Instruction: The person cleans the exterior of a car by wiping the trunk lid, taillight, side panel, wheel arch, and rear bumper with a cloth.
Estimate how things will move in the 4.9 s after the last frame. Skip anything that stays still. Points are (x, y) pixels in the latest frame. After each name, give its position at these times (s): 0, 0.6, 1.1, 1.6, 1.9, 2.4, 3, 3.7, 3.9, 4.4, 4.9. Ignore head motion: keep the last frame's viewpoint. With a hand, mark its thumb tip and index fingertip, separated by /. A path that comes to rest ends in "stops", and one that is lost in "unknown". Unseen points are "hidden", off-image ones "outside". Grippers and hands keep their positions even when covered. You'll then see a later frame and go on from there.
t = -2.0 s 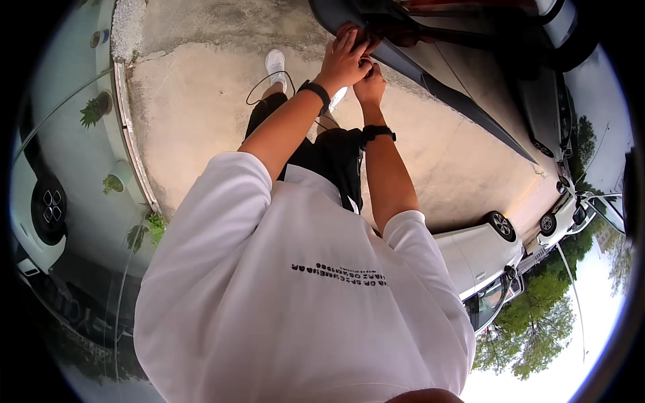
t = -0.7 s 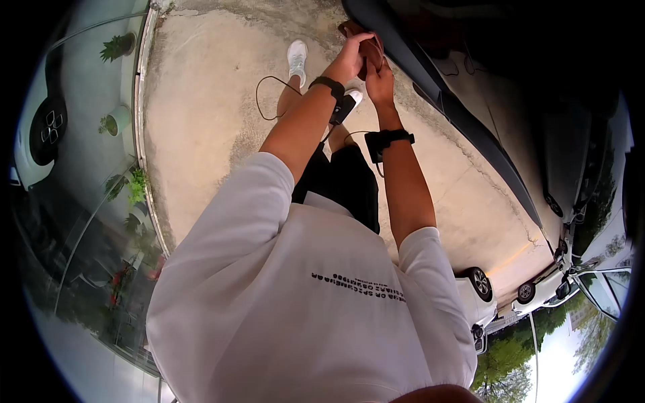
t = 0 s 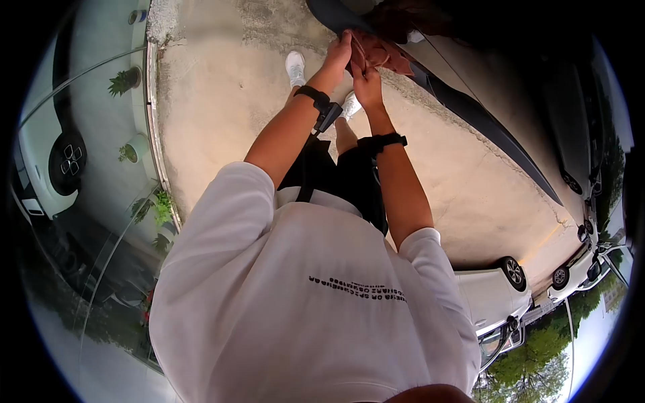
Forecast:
brown cleaning cloth: (377, 53) (429, 116) (508, 166) (441, 96) (503, 159) (451, 110) (538, 189) (487, 135) (480, 126) (523, 180) (512, 169)
left hand: (348, 31)/(355, 38) (436, 102)/(419, 86) (498, 157)/(498, 151) (430, 92)/(440, 98) (502, 162)/(502, 161) (423, 114)/(425, 103) (519, 202)/(522, 193) (471, 120)/(453, 99) (464, 109)/(452, 88) (490, 130)/(455, 104) (501, 194)/(504, 168)
right hand: (353, 64)/(354, 60) (428, 132)/(426, 126) (508, 185)/(509, 178) (435, 106)/(455, 102) (505, 168)/(520, 174) (431, 119)/(451, 100) (527, 192)/(539, 188) (481, 147)/(490, 134) (480, 144)/(490, 130) (544, 194)/(547, 190) (522, 185)/(518, 175)

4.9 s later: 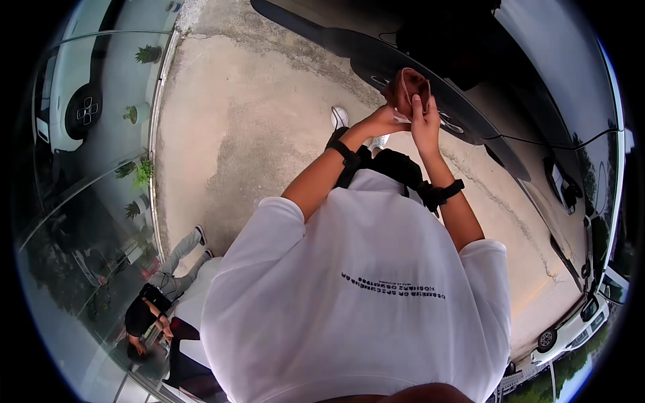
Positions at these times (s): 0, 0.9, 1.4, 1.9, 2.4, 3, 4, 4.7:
brown cleaning cloth: (408, 91) (381, 63) (363, 61) (344, 43) (392, 70) (465, 122) (469, 123) (506, 157)
left hand: (410, 133)/(412, 106) (400, 78)/(388, 48) (368, 60)/(334, 42) (323, 38)/(329, 35) (407, 79)/(375, 44) (479, 139)/(455, 93) (457, 130)/(462, 123) (477, 154)/(478, 153)
right hand: (416, 97)/(415, 92) (417, 84)/(416, 70) (545, 47)/(568, 32) (549, 48)/(567, 32) (510, 64)/(523, 44) (457, 142)/(463, 129) (480, 153)/(484, 139) (481, 160)/(493, 148)

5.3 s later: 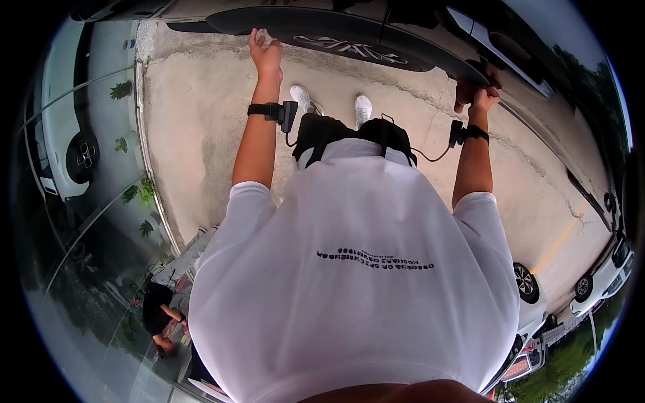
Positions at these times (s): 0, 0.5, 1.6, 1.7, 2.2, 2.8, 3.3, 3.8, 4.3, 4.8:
brown cleaning cloth: (472, 91) (438, 84) (355, 57) (350, 60) (263, 41) (260, 38) (324, 43) (364, 43) (362, 41) (438, 67)
left hand: (279, 40)/(258, 30) (288, 39)/(256, 20) (347, 46)/(366, 50) (336, 46)/(348, 46) (248, 47)/(253, 41) (246, 39)/(253, 39) (307, 40)/(308, 35) (370, 48)/(352, 30) (356, 51)/(341, 28) (420, 82)/(430, 52)
right hand: (480, 85)/(491, 88) (457, 83)/(458, 79) (362, 56)/(350, 60) (354, 57)/(347, 61) outside (483, 74)/(501, 53) (339, 87)/(330, 49) (377, 73)/(394, 55) (369, 41)/(379, 38) (451, 62)/(456, 70)

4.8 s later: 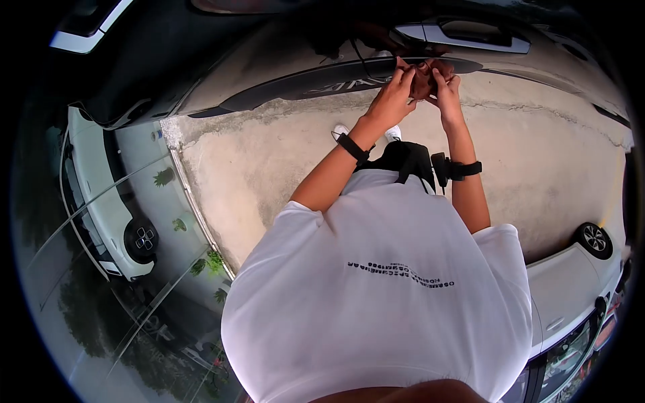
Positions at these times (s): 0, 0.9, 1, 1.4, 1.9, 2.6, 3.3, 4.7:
brown cleaning cloth: (425, 78) (286, 106) (282, 97) (298, 89) (249, 69) (192, 60) (217, 80) (309, 68)
left hand: (416, 99)/(412, 67) (284, 119)/(292, 117) (270, 112)/(272, 106) (293, 98)/(286, 97) (264, 103)/(244, 73) (198, 87)/(163, 77) (234, 134)/(221, 116) (287, 108)/(287, 81)
right hand: (434, 67)/(442, 71) (293, 116)/(297, 102) (287, 116)/(292, 101) (292, 107)/(304, 92) (265, 86)/(277, 88) (217, 86)/(203, 48) (216, 80)/(206, 49) (317, 85)/(315, 59)

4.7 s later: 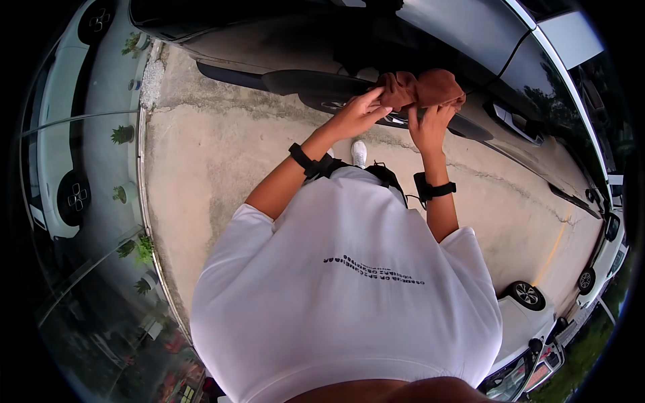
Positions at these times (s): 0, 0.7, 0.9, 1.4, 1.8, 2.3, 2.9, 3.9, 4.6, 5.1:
brown cleaning cloth: (421, 90) (408, 107) (377, 91) (429, 120) (407, 110) (386, 100) (327, 91) (283, 93) (204, 75) (204, 71)
left hand: (388, 110)/(390, 87) (379, 105)/(380, 104) (343, 88)/(346, 89) (404, 116)/(406, 120) (361, 103)/(363, 106) (350, 91)/(374, 93) (292, 91)/(305, 84) (260, 89)/(277, 88) (192, 80)/(192, 77) (198, 71)/(201, 70)
right hand: (412, 105)/(431, 87) (404, 119)/(409, 107) (382, 110)/(382, 101) (429, 125)/(434, 119) (403, 113)/(408, 105) (377, 119)/(381, 100) (340, 112)/(338, 104) (303, 108)/(296, 94) (217, 93)/(222, 85) (206, 93)/(208, 82)

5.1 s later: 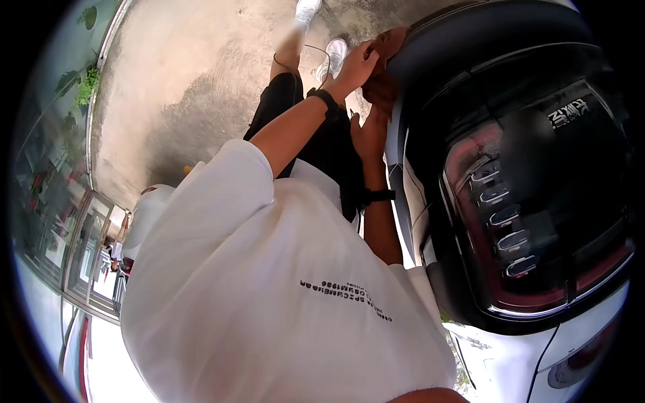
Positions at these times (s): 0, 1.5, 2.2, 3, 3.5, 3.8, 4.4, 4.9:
brown cleaning cloth: (383, 69) (437, 26) (433, 33) outside (388, 27) (432, 8) (420, 11) (419, 11)
left hand: (376, 53)/(378, 44) (405, 17)/(393, 39) (391, 31)/(379, 33) (430, 0)/outside (356, 23)/(364, 31) (404, 25)/(413, 33) (404, 35)/(412, 44) (379, 13)/(384, 17)
right hand: (354, 115)/(371, 100) (426, 15)/(464, 31) (407, 33)/(460, 43) outside (390, 43)/(398, 38) (437, 9)/(450, 10) (431, 8)/(435, 12) (437, 14)/(441, 20)

